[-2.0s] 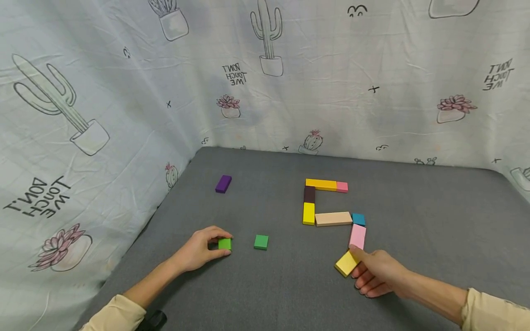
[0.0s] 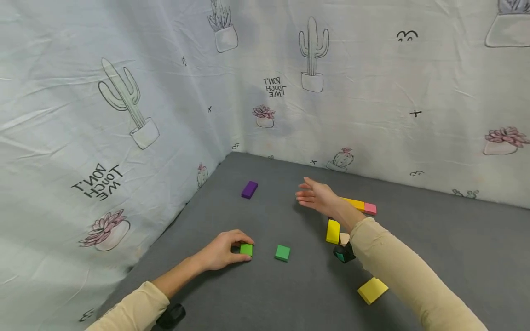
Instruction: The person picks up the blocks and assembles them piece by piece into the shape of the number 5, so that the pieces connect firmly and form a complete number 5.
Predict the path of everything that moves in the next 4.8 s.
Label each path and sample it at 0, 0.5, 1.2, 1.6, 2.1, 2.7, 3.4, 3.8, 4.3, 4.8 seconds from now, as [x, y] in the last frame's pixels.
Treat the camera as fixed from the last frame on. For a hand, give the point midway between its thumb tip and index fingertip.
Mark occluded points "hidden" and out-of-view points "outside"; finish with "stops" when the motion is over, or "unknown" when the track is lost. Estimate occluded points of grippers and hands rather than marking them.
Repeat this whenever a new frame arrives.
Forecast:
right hand: [301, 182] [281, 181] [263, 177] [260, 176] [251, 178] [243, 187] [242, 188] [241, 188] [241, 192] [241, 194]

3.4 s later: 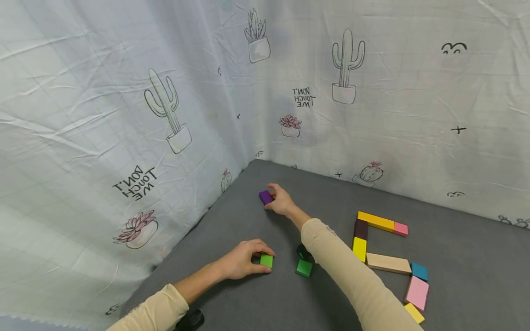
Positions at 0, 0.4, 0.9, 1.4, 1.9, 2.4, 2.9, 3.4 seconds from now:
purple rectangular block: [267, 198] [264, 199] [263, 201] [265, 203] [269, 193] [306, 181] [346, 201] [360, 233]
right hand: [264, 196] [264, 196] [263, 200] [263, 201] [267, 194] [305, 182] [344, 202] [357, 234]

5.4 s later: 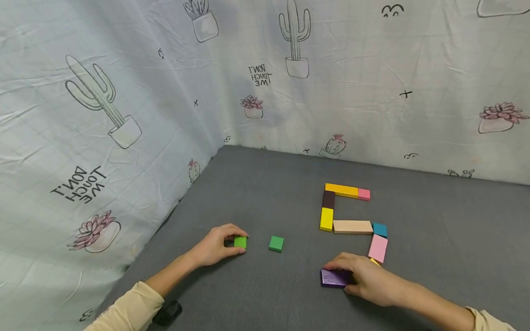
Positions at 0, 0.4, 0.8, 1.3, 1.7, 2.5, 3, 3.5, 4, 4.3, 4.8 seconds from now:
green square block: [277, 244] [277, 244] [277, 244] [277, 244] [277, 244] [276, 243] [282, 241] [300, 252] [313, 263] [315, 267] [315, 268]
lime green square block: [240, 243] [240, 243] [240, 243] [240, 243] [240, 243] [240, 243] [240, 243] [240, 243] [240, 243] [241, 243] [251, 242]
right hand: [332, 282] [334, 284] [332, 280] [312, 244] [291, 236] [269, 247] [275, 245] [292, 258] [304, 269] [305, 273] [306, 274]

